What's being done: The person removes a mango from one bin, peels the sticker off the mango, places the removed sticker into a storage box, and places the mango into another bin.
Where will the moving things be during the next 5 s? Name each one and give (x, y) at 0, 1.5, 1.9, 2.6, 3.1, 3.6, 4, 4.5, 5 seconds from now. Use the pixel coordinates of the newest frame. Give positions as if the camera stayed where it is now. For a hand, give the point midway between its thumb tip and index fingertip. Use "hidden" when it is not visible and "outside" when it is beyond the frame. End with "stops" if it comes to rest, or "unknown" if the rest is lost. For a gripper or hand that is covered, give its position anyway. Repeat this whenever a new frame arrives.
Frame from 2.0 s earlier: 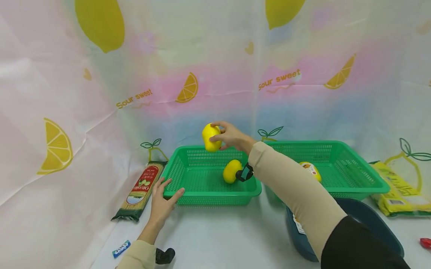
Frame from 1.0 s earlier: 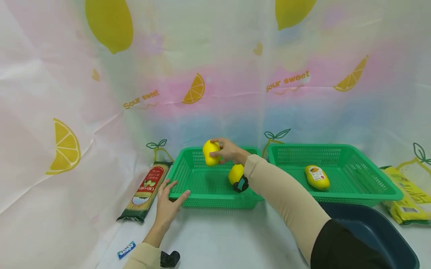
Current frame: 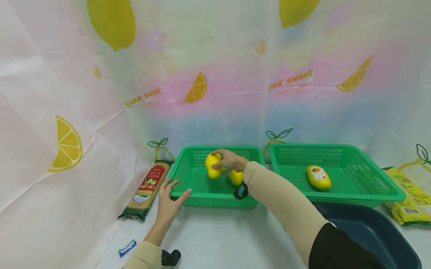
right hand: (207, 161) (258, 175) (300, 185) (329, 161) (325, 158) (329, 159) (328, 157) (323, 151) (315, 137)

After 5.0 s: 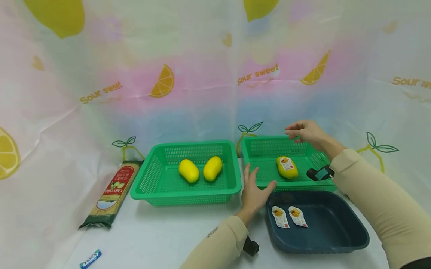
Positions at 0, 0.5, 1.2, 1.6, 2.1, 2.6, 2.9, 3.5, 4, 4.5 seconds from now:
yellow mango: (288, 167) (288, 167) (288, 167) (288, 167) (287, 167) (286, 168) (286, 168) (289, 160) (300, 147) (301, 143)
white fruit sticker: (287, 164) (287, 164) (287, 164) (287, 164) (286, 164) (286, 164) (286, 164) (289, 156) (300, 143) (301, 140)
right hand: (283, 130) (282, 135) (283, 151) (284, 158) (282, 164) (281, 165) (281, 164) (284, 156) (294, 142) (293, 137)

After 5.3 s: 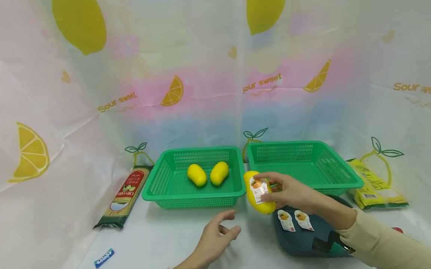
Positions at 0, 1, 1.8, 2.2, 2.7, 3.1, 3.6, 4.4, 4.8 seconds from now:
yellow mango: (259, 192) (235, 231) (234, 232) (235, 231) (235, 231) (235, 231) (233, 236) stops
white fruit sticker: (260, 190) (234, 227) (233, 226) (235, 225) (236, 226) (236, 226) (234, 231) stops
left hand: (236, 219) (223, 227) (228, 225) (232, 226) (233, 229) stops
right hand: (253, 188) (228, 226) (230, 225) (231, 225) (233, 227) (232, 223) (230, 227) (232, 228) (234, 231)

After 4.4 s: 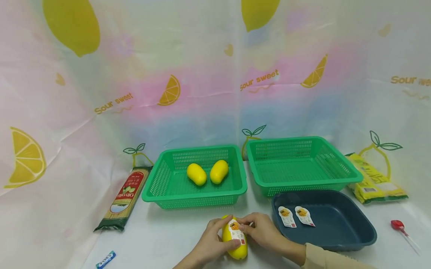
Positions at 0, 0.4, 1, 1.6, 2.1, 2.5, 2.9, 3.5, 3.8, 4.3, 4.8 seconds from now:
white fruit sticker: (237, 232) (237, 232) (238, 232) (238, 232) (239, 233) (237, 232) (239, 231) (240, 232) (240, 232) (250, 220) (293, 183)
right hand: (233, 227) (235, 229) (238, 233) (237, 232) (236, 229) (237, 229) (239, 226) (240, 229) (241, 229) (252, 213) (295, 180)

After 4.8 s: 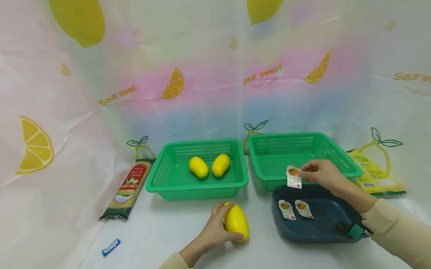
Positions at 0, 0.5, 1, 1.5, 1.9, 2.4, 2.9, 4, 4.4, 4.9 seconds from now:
white fruit sticker: (294, 177) (316, 195) (318, 206) (319, 207) stops
left hand: (235, 220) (234, 219) (234, 219) (234, 219) (234, 219) (233, 218) (232, 218) (230, 218) (221, 217) (188, 204)
right hand: (295, 175) (315, 192) (316, 205) (319, 206) (318, 208) (322, 213) (310, 205) (251, 210) (238, 211) (231, 213)

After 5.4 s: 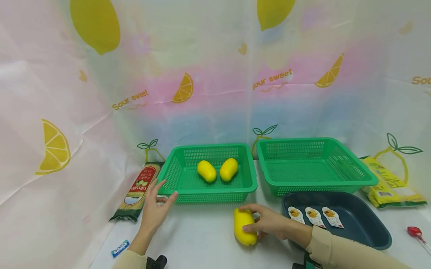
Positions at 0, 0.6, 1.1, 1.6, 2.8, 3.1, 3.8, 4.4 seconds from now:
yellow mango: (245, 227) (245, 227) (245, 227) (245, 227) (242, 179) (237, 167) (212, 140) (197, 136)
right hand: (237, 222) (237, 222) (237, 222) (237, 221) (236, 172) (231, 160) (206, 133) (190, 130)

